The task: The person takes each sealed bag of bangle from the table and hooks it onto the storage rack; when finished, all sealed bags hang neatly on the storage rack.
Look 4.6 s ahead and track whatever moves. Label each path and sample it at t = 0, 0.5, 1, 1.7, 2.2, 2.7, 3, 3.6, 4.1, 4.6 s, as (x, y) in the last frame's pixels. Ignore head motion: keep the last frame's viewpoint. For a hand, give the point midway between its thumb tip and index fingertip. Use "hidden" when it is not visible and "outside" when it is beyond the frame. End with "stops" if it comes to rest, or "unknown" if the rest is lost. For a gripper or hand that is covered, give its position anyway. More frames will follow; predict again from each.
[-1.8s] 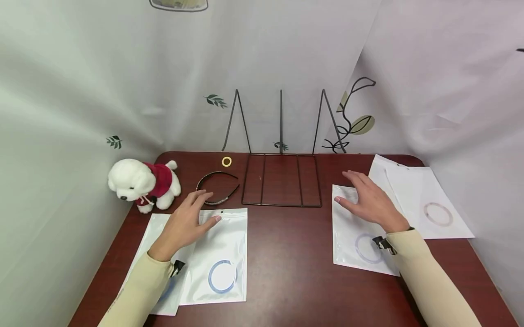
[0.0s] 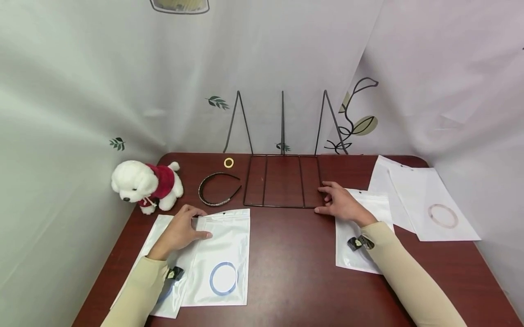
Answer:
sealed bag with blue bangle: (218, 257) (221, 260) (221, 247) (227, 229) (235, 203) (234, 183) (233, 181) (236, 171) (239, 146) (243, 131)
left hand: (202, 228) (199, 220) (193, 212) (193, 195) (199, 179) (194, 157) (193, 153) (198, 142) (206, 119) (209, 108)

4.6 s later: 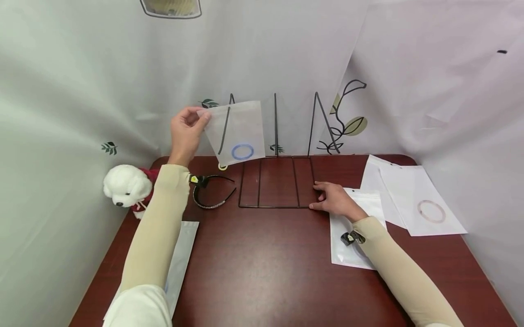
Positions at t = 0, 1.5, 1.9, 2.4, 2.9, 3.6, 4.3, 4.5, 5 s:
sealed bag with blue bangle: (178, 266) (178, 266) (178, 266) (172, 264) (179, 266) (210, 232) (224, 192) (225, 187) (227, 176)
left hand: (202, 110) (176, 224) (164, 234) (158, 237) (162, 239) (173, 212) (186, 181) (189, 169) (197, 157)

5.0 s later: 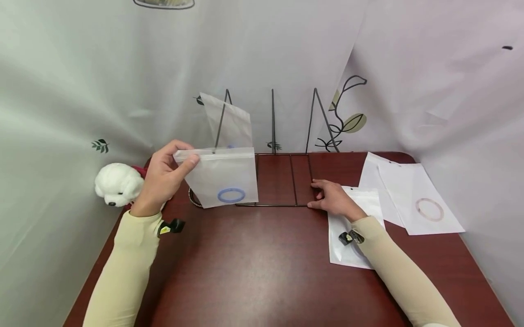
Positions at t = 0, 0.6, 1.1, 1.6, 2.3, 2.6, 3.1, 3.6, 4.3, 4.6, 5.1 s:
sealed bag with blue bangle: (222, 178) (228, 155) (233, 145) stops
left hand: (191, 156) (201, 133) (204, 121) (201, 118) (211, 170) (235, 195) (244, 211) (244, 216) (245, 209) (246, 208) (243, 213)
right hand: (307, 195) (308, 195) (308, 194) (308, 195) (308, 194) (308, 194) (310, 195) (338, 198) (346, 202) stops

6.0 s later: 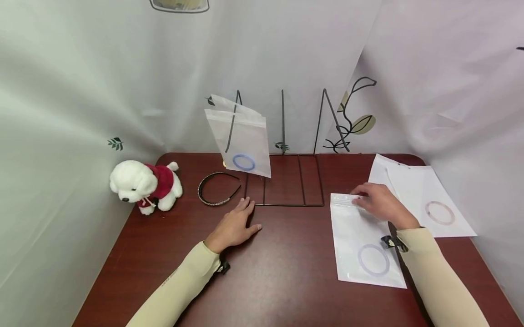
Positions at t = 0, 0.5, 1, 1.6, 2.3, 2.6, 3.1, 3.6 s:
sealed bag with lavender bangle: (363, 239) (356, 238) (351, 235) (322, 205) (291, 189) (289, 179) (282, 170) (283, 147)
right hand: (352, 200) (352, 205) (345, 202) (320, 186) (286, 159) (283, 152) (281, 139) (281, 116)

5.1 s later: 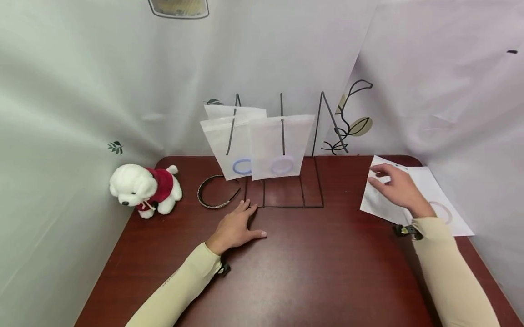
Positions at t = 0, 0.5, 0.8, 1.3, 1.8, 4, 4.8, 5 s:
sealed bag with pink bangle: (432, 196) (432, 196) (424, 207) (422, 209) (420, 210) (354, 186) (344, 166) (341, 160)
right hand: (369, 174) (408, 180) (417, 182) (421, 189) (427, 188) (375, 157) (359, 135) (357, 130)

